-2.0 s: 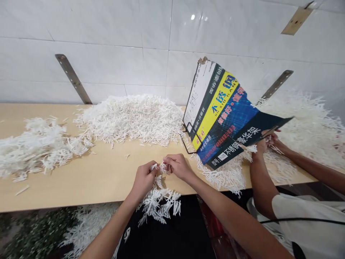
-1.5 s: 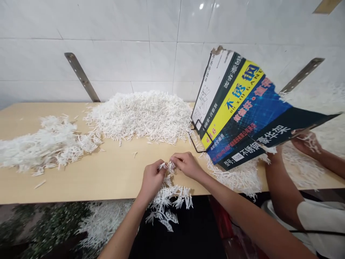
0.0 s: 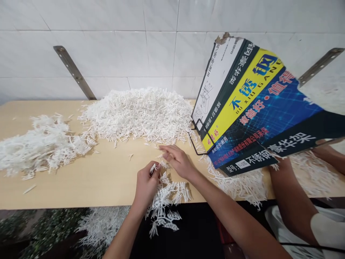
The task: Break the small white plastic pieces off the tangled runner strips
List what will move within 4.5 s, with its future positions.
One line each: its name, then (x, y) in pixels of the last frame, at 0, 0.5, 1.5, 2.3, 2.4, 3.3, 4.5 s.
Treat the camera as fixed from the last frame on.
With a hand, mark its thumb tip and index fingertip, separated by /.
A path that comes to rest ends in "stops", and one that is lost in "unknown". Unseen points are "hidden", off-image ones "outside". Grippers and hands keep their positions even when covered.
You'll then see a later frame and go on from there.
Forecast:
left hand: (161, 163)/(162, 171) (163, 166)/(163, 174) (163, 165)/(163, 170) (166, 170)/(160, 180) (164, 169)/(158, 179) (164, 170)/(161, 179) (166, 167)/(165, 176)
right hand: (162, 154)/(158, 149) (174, 143)/(170, 148) (166, 154)/(167, 157) (182, 140)/(177, 143) (172, 149)/(169, 143) (178, 140)/(180, 145) (163, 163)/(164, 165)

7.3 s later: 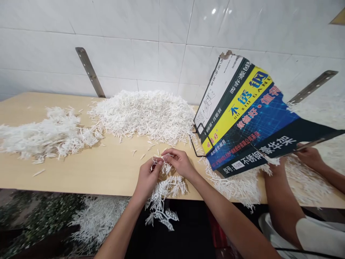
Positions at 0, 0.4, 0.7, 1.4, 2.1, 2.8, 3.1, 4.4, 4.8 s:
left hand: (162, 160)/(164, 164) (162, 160)/(159, 168) (166, 161)/(164, 171) (165, 160)/(163, 170) (166, 162)/(163, 172) (165, 163)/(165, 170) (164, 160)/(164, 167) (168, 162)/(168, 166) (164, 161)/(164, 169)
right hand: (163, 156)/(161, 155) (165, 160)/(158, 153) (162, 157)/(161, 163) (159, 161)/(160, 164) (161, 157)/(161, 160) (172, 145)/(170, 154) (160, 160)/(160, 163) (166, 155)/(173, 164) (168, 153)/(166, 156)

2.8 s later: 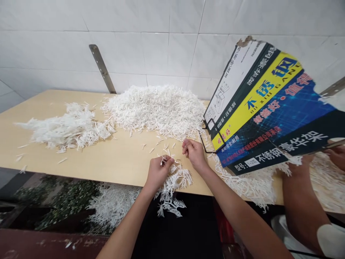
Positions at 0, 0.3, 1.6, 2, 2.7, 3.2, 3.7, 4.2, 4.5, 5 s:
left hand: (174, 156)/(174, 163) (173, 153)/(174, 160) (178, 156)/(177, 160) (174, 154)/(173, 162) (174, 158)/(172, 166) (174, 155)/(173, 163) (172, 151)/(172, 154) (175, 156)/(175, 164) (172, 154)/(171, 160) (174, 156)/(174, 161)
right hand: (182, 139)/(179, 148) (169, 153)/(169, 157) (175, 149)/(182, 158) (177, 147)/(176, 150) (187, 138)/(185, 146) (175, 148)/(176, 152) (172, 150)/(169, 147) (182, 144)/(184, 148) (179, 143)/(175, 138) (184, 139)/(180, 142)

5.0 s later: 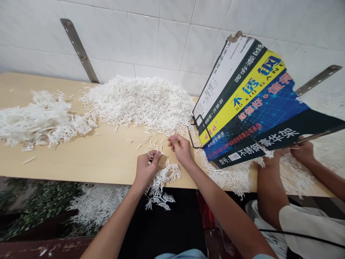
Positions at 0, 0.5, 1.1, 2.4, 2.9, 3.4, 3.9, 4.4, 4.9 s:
tangled white plastic runner strip: (162, 178) (157, 180) (155, 202) (151, 206) (163, 215) (144, 217) (124, 208) (144, 177) (144, 172)
left hand: (162, 153)/(162, 158) (141, 144)/(146, 145) (146, 160)/(147, 159) (149, 197)/(153, 196) (147, 203)/(145, 205) unknown
right hand: (172, 136)/(168, 138) (160, 156)/(156, 156) (156, 192)/(156, 191) (153, 231)/(153, 198) (165, 207)/(160, 211) (166, 220)/(165, 220) (194, 222)/(184, 213) (159, 169)/(157, 164) (154, 160)/(154, 162)

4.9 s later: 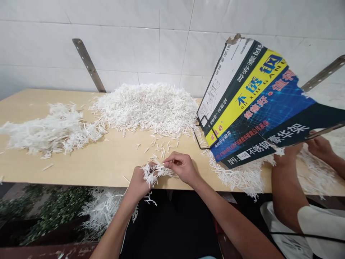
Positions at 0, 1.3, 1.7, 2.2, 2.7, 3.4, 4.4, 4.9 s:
tangled white plastic runner strip: (153, 174) (156, 174) (150, 176) (140, 175) (148, 175) (152, 174) (160, 164) (158, 164)
left hand: (160, 171)/(159, 173) (161, 174)/(166, 173) (161, 172)/(160, 174) (149, 168)/(146, 170) (161, 172)/(157, 173) (159, 173)/(157, 176) (164, 146)/(157, 157) (161, 145)/(157, 154)
right hand: (163, 163)/(163, 164) (171, 157)/(168, 163) (174, 152)/(171, 145) (164, 153)/(159, 155) (145, 147)/(140, 150) (150, 123)/(144, 124) (168, 132)/(166, 133) (159, 140)/(157, 138)

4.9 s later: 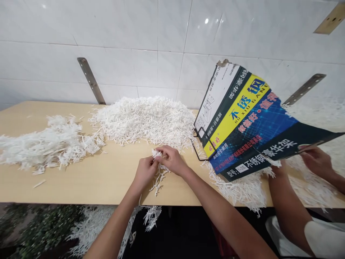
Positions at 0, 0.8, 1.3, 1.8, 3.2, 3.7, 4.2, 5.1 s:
left hand: (160, 158)/(156, 168) (161, 159)/(158, 169) (160, 162)/(154, 170) (162, 158)/(161, 167) (160, 160)/(157, 168) (161, 162)/(162, 169) (157, 161)/(159, 152) (160, 156)/(155, 163)
right hand: (157, 154)/(155, 151) (159, 152)/(158, 155) (169, 145)/(162, 147) (160, 154)/(160, 156) (163, 149)/(159, 143) (172, 141)/(169, 144) (161, 154)/(160, 151) (168, 145)/(168, 141)

